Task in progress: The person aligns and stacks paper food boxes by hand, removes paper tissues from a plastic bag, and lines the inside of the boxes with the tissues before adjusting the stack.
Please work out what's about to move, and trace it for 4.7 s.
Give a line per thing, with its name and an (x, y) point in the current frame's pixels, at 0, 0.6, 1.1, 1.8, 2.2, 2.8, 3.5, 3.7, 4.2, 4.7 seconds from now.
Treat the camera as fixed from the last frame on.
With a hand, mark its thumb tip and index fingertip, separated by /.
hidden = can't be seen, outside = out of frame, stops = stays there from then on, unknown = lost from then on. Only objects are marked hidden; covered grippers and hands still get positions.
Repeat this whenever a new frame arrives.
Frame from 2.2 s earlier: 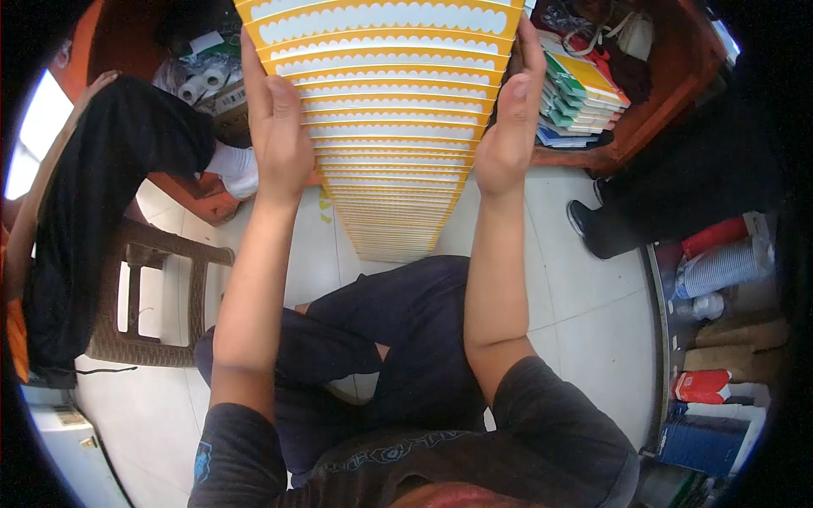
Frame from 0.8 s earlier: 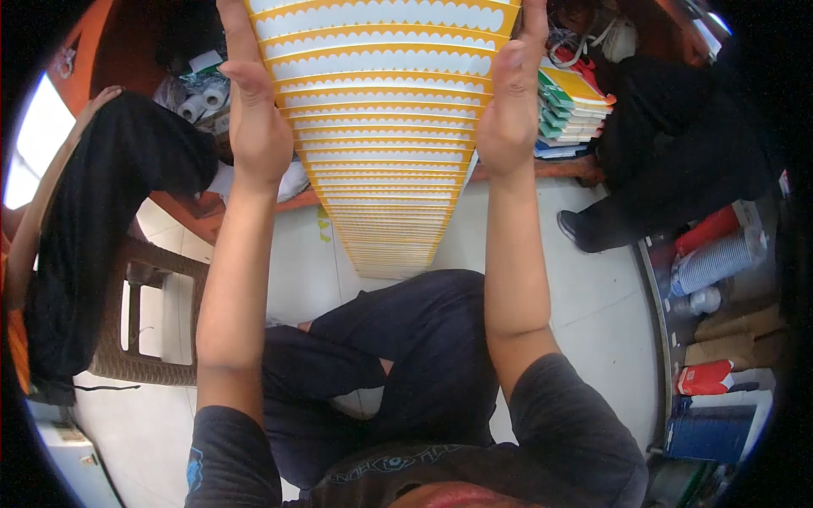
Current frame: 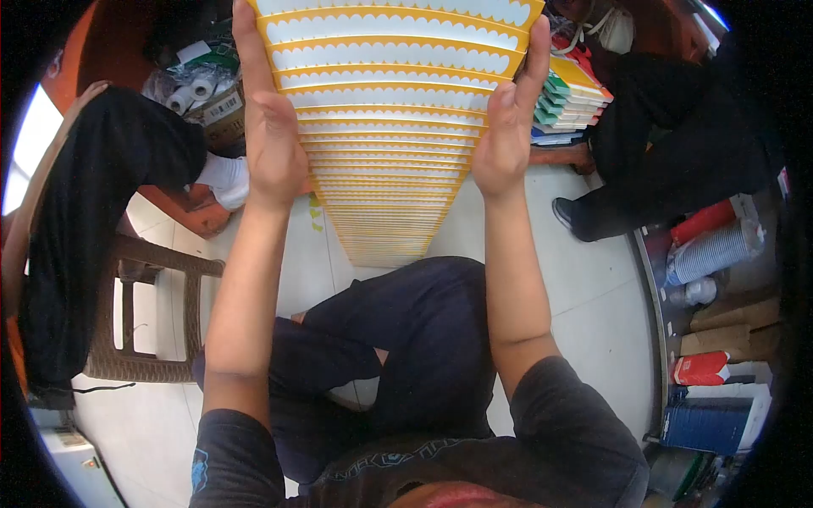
stack of yellow and green paper food boxes: (393, 117) (389, 136) (383, 143) (378, 107) (384, 118) (366, 151) (362, 88) (363, 93) (359, 94) (356, 96)
left hand: (282, 98)/(224, 5) (295, 149)/(240, 46) (279, 174)/(231, 81) (256, 106)/outside (285, 40)/outside (279, 170)/(262, 141) (339, 214)/(332, 194) (315, 201)/(309, 190) (301, 236)/(296, 224) (324, 246)/(313, 225)
right hand: (512, 84)/(537, 23) (485, 122)/(531, 59) (476, 142)/(518, 78) (523, 84)/(517, 4) (505, 81)/(484, 24) (474, 162)/(449, 124) (428, 208)/(419, 201) (416, 223)/(411, 217) (400, 236)/(403, 234) (401, 240)/(403, 238)

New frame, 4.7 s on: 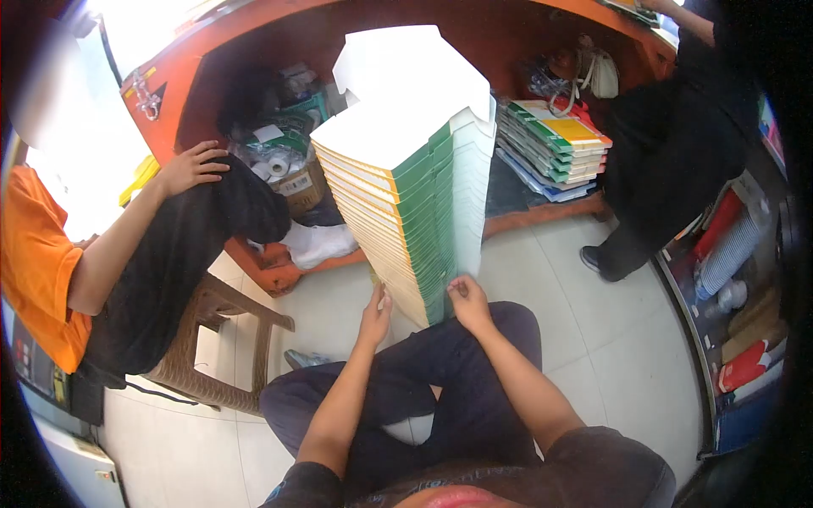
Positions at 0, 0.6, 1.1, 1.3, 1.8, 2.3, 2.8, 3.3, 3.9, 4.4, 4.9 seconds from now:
stack of yellow and green paper food boxes: (406, 178) (408, 179) (394, 231) (387, 267) (388, 248) (398, 220) (378, 231) stops
clear plastic tissue bag with red and blue print: hidden hidden hidden hidden hidden hidden (376, 427) (324, 77) (339, 84) (308, 57) (376, 384)
left hand: (389, 297)/(378, 281) (385, 292)/(375, 276) outside outside unknown
right hand: (451, 289)/(452, 287) (429, 309)/(461, 269) (424, 347)/(420, 322) (419, 358)/(419, 323) (425, 357)/(425, 319) (414, 356)/(408, 328) (426, 332)/(451, 251) (324, 136)/(339, 48) (414, 395)/(419, 388) (334, 53)/(325, 9) (418, 441)/(409, 440)

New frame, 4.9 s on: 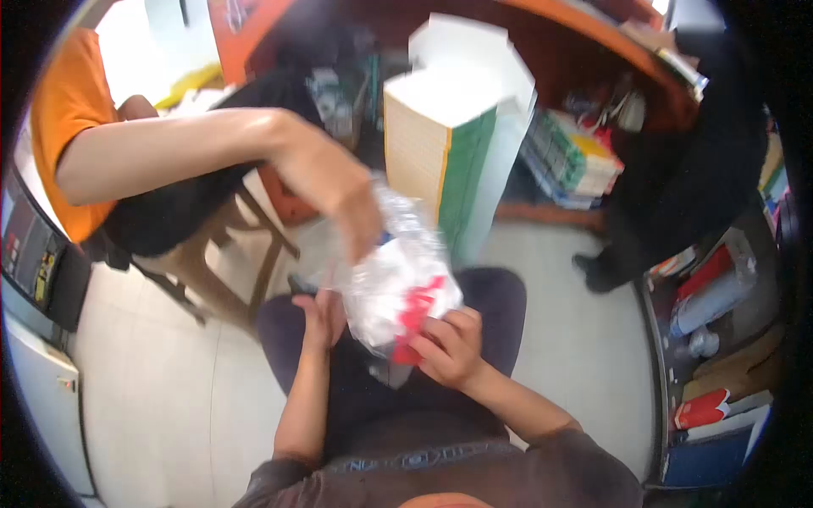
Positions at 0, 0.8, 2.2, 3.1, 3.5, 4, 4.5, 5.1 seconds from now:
clear plastic tissue bag with red and blue print: (396, 282) (389, 320) (438, 276) stops
white paper tissue: hidden hidden (450, 266) (485, 108) (462, 76) (460, 78) (456, 74) (455, 72)
left hand: (331, 287)/(344, 272) (356, 325)/(357, 312) (453, 280)/(442, 261) (467, 116)/(450, 97) (422, 65)/(410, 61) (426, 70)/(425, 37) (443, 67)/(440, 49) (424, 94)/(429, 79)
right hand: (419, 346)/(417, 335) (427, 317)/(423, 306) (459, 260)/(470, 260) (501, 82)/(488, 67) (513, 63)/(502, 47) (491, 41)/(487, 24) (496, 106)/(478, 88) (490, 85)/(478, 73)

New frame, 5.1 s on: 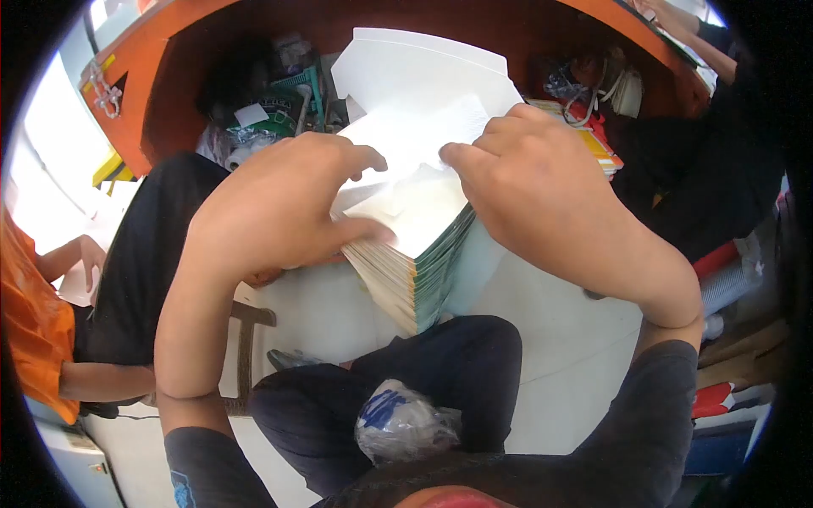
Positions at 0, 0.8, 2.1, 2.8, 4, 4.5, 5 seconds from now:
white paper tissue: (409, 152) (359, 138) (373, 160) (391, 153) (388, 169) (395, 196) (359, 181)
left hand: (361, 205)/(365, 166) (301, 104)/(306, 49) (330, 140)/(338, 115) (331, 166)/(359, 140) (354, 201)/(353, 187) (364, 187)/(376, 147) (332, 120)/(340, 84)
right hand: (476, 176)/(453, 154) (385, 149)/(359, 72) (402, 147)/(409, 20) (454, 157)/(427, 149) (415, 223)/(413, 230) (451, 207)/(410, 195) (398, 188)/(350, 112)

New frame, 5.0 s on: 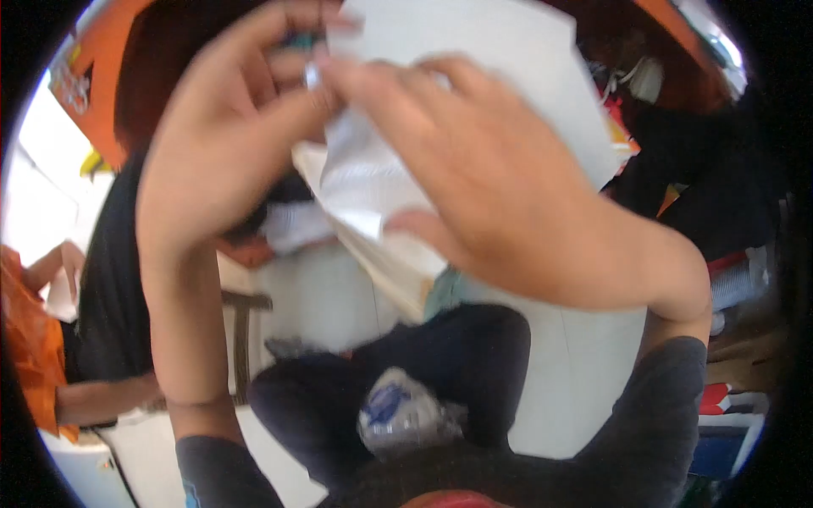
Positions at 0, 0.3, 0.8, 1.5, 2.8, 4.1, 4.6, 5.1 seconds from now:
clear plastic tissue bag with red and blue print: (406, 414) (406, 414) (410, 430) (412, 421) (397, 433) (413, 462) stops
white paper tissue: (362, 171) (716, 346) (471, 381) stops
white paper tissue: hidden hidden hidden hidden hidden (403, 451) (405, 436) (411, 430)
left hand: (324, 92)/(336, 42) (195, 310)/(190, 297) (385, 414)/(382, 410) (390, 399)/(381, 388) (388, 404)/(379, 385) (393, 471)/(382, 450) (399, 441)/(395, 439) (369, 418)/(367, 419)
right hand: (416, 185)/(350, 80) (475, 345)/(449, 313) (429, 445)/(421, 436) (411, 424)/(421, 412) (420, 441)/(420, 442) (424, 455)/(425, 449) (407, 459)/(409, 441) (455, 418)/(460, 416)

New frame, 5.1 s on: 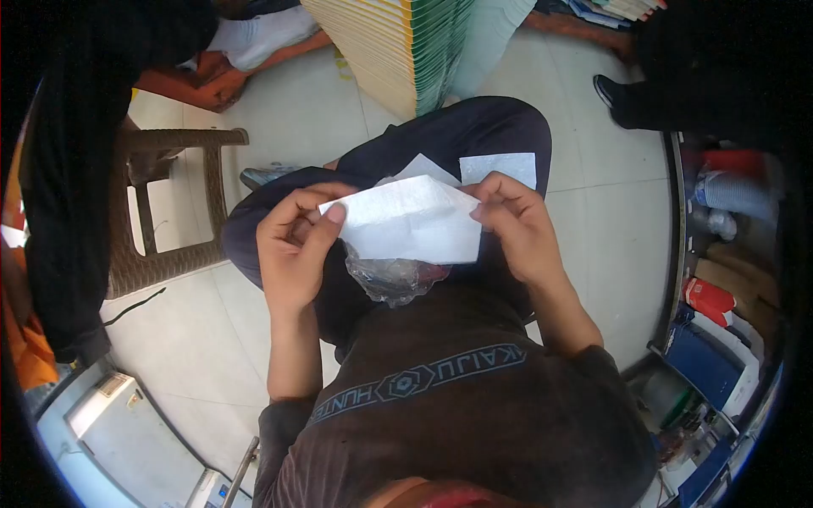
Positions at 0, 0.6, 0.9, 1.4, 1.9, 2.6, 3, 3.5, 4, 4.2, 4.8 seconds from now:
white paper tissue: (406, 222) (389, 234) (377, 228) (401, 67) hidden hidden hidden hidden hidden hidden outside
left hand: (344, 205)/(341, 208) (361, 192)/(316, 185) (380, 193)/(344, 165) (263, 102)/(254, 86) unknown
right hand: (469, 209)/(475, 205) (435, 202)/(461, 152) (407, 221)/(412, 187) (606, 35)/(589, 5) unknown

